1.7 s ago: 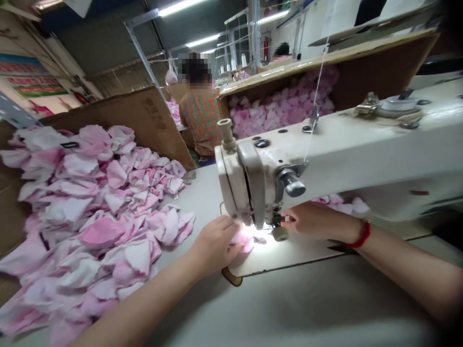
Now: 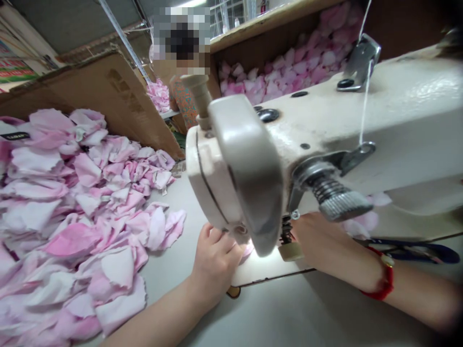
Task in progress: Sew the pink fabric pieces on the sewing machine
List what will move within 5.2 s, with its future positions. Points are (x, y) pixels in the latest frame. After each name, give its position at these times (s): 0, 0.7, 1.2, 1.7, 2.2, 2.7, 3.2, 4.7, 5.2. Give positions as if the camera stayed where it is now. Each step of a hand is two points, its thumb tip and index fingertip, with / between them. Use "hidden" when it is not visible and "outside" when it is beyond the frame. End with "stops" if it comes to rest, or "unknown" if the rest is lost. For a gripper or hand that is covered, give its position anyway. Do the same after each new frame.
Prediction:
rounded pink fabric piece: (246, 251) (226, 231) (242, 249) (245, 248) (227, 230) (237, 239) (230, 238) (231, 229) (236, 244)
metal tweezers: hidden hidden hidden hidden hidden hidden (275, 257) (269, 279) (266, 271)
left hand: (246, 243)/(245, 248) (244, 249)/(249, 242) (241, 246)/(249, 247) (240, 245)/(249, 245) (243, 249)/(251, 243) (230, 248)/(240, 247) (228, 231)/(230, 235) (245, 247)/(251, 247) (232, 244)/(230, 242)
right hand: (281, 231)/(286, 243) (284, 231)/(283, 236) (282, 235)/(294, 247) (282, 234)/(292, 242) (284, 237)/(288, 243) (285, 237)/(290, 243) (260, 257)/(248, 253) (266, 274)/(249, 264) (268, 263)/(242, 244)

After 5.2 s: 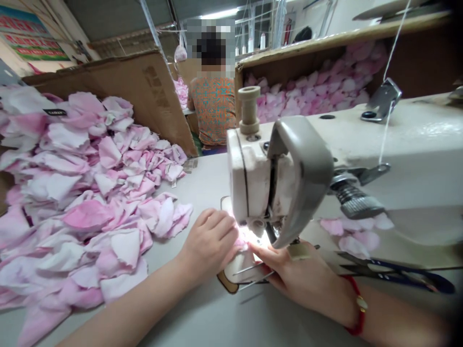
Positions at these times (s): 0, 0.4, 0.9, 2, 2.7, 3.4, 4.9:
rounded pink fabric piece: (240, 241) (240, 238) (239, 242) (245, 235) (250, 249) (230, 228) (246, 245)
metal tweezers: (266, 271) (262, 271) (248, 273) (271, 282) (269, 278) hidden hidden
left hand: (238, 240)/(235, 238) (234, 235)/(236, 240) (236, 237)/(245, 242) (250, 244)/(251, 248) (250, 247)/(249, 248) (245, 246)/(254, 251) (245, 247)/(253, 252)
right hand: (269, 264)/(246, 242) (265, 266)/(246, 238) (255, 261)/(246, 260) (270, 267)/(251, 258) (274, 268)/(261, 262) (283, 234)/(299, 250) (292, 241)/(297, 250)

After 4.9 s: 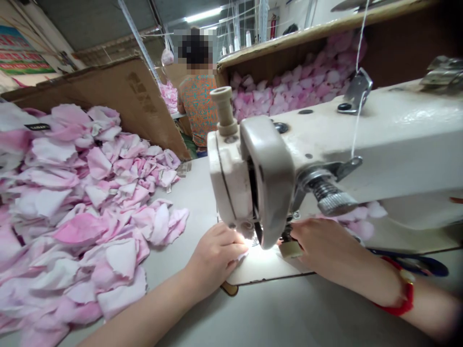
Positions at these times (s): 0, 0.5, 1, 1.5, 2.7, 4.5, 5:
rounded pink fabric piece: (242, 247) (235, 230) (230, 227) (228, 228) (226, 220) (201, 176) (201, 176)
metal tweezers: hidden hidden hidden hidden (278, 245) (262, 335) (253, 304)
pale pink fabric piece: hidden hidden hidden hidden hidden (144, 259) (234, 328)
left hand: (241, 249)/(250, 252) (241, 249)/(252, 248) (239, 248)/(249, 247) (242, 254)/(253, 249) (237, 241)/(241, 246) (123, 248)/(133, 241) outside/(215, 296)
right hand: (288, 238)/(294, 247) (285, 236)/(294, 248) (286, 235)/(294, 244) (283, 239)/(292, 247) (299, 241)/(296, 247) (247, 313)/(233, 303) (240, 330)/(236, 316)

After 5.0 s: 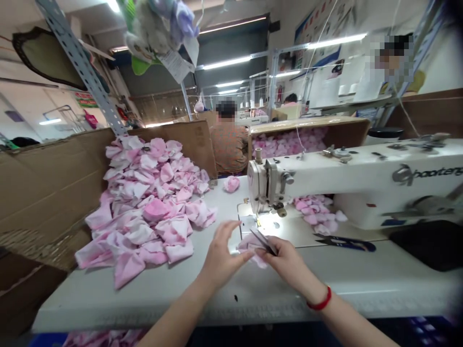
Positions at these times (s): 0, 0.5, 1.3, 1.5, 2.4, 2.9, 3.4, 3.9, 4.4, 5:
metal tweezers: (264, 242) (262, 286) (272, 276) (270, 275) (270, 272) (270, 272) (271, 271) (270, 271) (270, 272) (289, 265)
pale pink fabric piece: (255, 248) (251, 258) (254, 249) (253, 249) (253, 245) (253, 246) (253, 246) (252, 246) (252, 246) (259, 236)
pink and white fabric piece: hidden hidden hidden hidden (235, 235) (229, 246) (222, 246) (215, 217) (230, 248) (255, 233)
left hand: (249, 250)/(247, 231) (247, 245)/(250, 246) (214, 243)/(212, 235) (165, 241)/(163, 236) (234, 241)/(237, 246) (224, 252)/(230, 243) (221, 237)/(221, 237) (228, 228)/(231, 233) (224, 257)/(238, 252) unknown
right hand: (258, 251)/(255, 250) (269, 278)/(253, 261) (272, 271)/(261, 263) (272, 273)/(261, 262) (275, 269)/(261, 259) (275, 270)/(261, 259) (275, 270)/(261, 257) (274, 268)/(261, 258) (274, 269)/(260, 258) (267, 263)/(258, 258)

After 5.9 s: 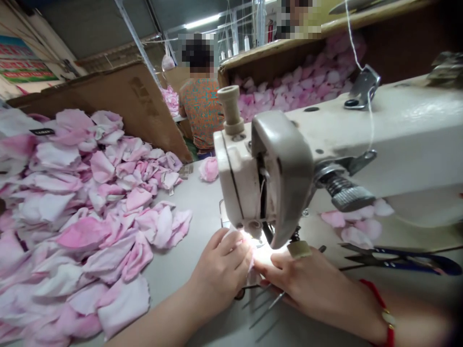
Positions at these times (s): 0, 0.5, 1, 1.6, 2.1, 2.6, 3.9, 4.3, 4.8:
metal tweezers: (279, 292) (282, 286) (285, 283) (287, 249) hidden hidden (331, 248) (352, 332) outside
pale pink fabric piece: (250, 253) (251, 259) (249, 259) (241, 242) (240, 228) (238, 223) (238, 239) stops
pink and white fabric piece: (237, 240) (241, 245) (240, 247) (236, 237) (236, 226) (233, 222) (235, 240) stops
small pink fabric ear: hidden hidden hidden hidden hidden hidden hidden (262, 323) outside
left hand: (254, 263)/(260, 255) (254, 262)/(261, 256) (252, 268)/(261, 258) (248, 264)/(259, 252) (249, 257)/(258, 247) (248, 255)/(257, 249) (266, 305)/(276, 277) (280, 334)/(264, 312) outside/(258, 337)
right hand: (272, 277)/(260, 271) (278, 277)/(266, 273) (286, 279)/(270, 274) (287, 241)/(294, 250) (287, 236)/(290, 243) (289, 234)/(294, 243) (332, 249)/(328, 252) outside/(332, 324) outside

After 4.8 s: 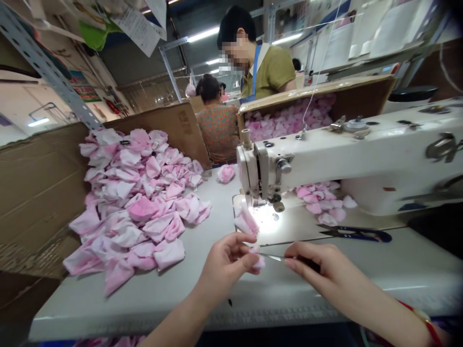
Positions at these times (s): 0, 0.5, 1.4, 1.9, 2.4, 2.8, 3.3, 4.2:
metal tweezers: (293, 260) (297, 263) (287, 207) hidden hidden hidden hidden hidden
pale pink fabric piece: (246, 222) (246, 222) (253, 222) (256, 227) (254, 229) (255, 229) (252, 223) (245, 213)
pink and white fabric piece: (244, 222) (244, 222) (251, 220) (254, 225) (253, 227) (254, 227) (250, 222) (243, 212)
small pink fabric ear: (255, 260) (255, 261) (255, 226) (254, 225) (253, 227) stops
left hand: (259, 255)/(255, 242) (262, 259)/(253, 244) (252, 221)/(257, 219) (250, 216)/(253, 221) (249, 217)/(254, 224) (250, 218)/(256, 223) (255, 221)/(260, 220) (255, 222)/(261, 219)
right hand: (286, 258)/(289, 270) (289, 263)/(287, 270) (284, 209)/(290, 215) (281, 214)/(283, 222) (276, 214)/(284, 222) (277, 213)/(287, 222) stops

